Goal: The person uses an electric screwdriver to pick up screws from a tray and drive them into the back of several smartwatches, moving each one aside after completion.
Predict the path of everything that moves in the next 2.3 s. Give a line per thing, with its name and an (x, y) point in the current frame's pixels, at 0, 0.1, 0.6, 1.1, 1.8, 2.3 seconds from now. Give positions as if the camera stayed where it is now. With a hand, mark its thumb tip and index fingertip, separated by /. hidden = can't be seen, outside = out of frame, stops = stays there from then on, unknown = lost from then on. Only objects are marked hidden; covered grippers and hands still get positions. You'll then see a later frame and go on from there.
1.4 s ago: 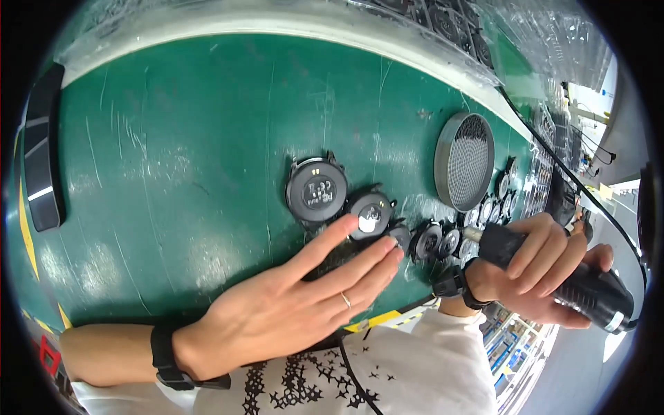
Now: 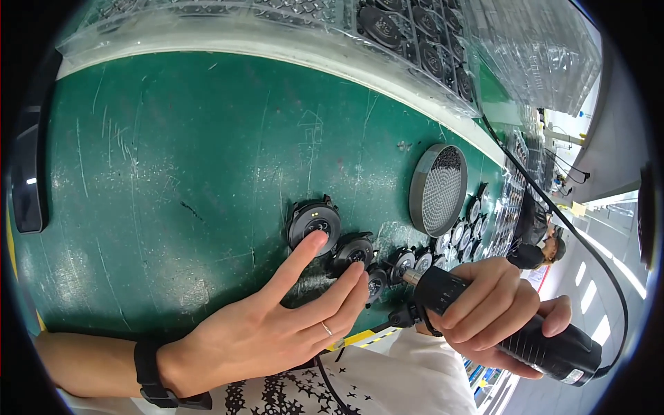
black electric screwdriver: (503, 324) (501, 321) (495, 317) (486, 320) (534, 250) (533, 247)
right hand: (527, 382)/(553, 326) (532, 380)/(553, 323) (525, 379)/(547, 314) (523, 359)/(546, 331) (568, 293)/(570, 215) (566, 289)/(567, 212)

